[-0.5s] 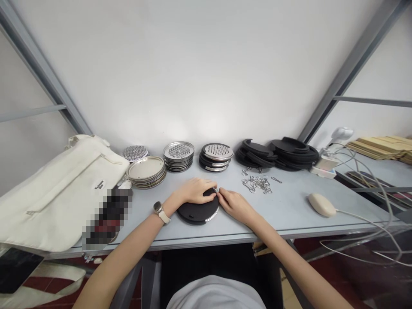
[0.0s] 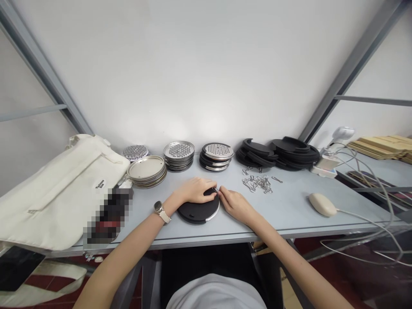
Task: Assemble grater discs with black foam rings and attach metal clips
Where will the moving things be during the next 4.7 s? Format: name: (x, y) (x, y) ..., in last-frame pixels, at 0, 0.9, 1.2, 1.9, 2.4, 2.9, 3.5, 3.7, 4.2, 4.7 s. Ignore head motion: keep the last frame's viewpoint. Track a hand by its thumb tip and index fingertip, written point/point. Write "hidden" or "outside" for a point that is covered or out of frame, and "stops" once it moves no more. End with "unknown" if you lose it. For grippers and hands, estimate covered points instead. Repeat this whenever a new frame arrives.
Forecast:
left hand: (216, 195)/(212, 192) (216, 195)/(215, 192) (215, 195)/(215, 192) (216, 194)/(213, 190) (216, 194)/(213, 192) (216, 194)/(213, 193) (216, 193)/(213, 192) (216, 194)/(213, 192) (216, 191)/(214, 192) (214, 183)/(213, 187)

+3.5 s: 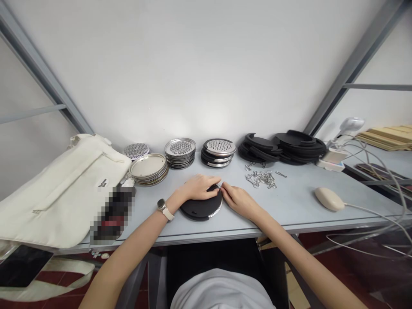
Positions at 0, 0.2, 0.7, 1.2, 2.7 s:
left hand: (219, 190)/(215, 188) (219, 190)/(215, 188) (218, 187)/(217, 188) (217, 180)/(216, 183) (218, 184)/(215, 185)

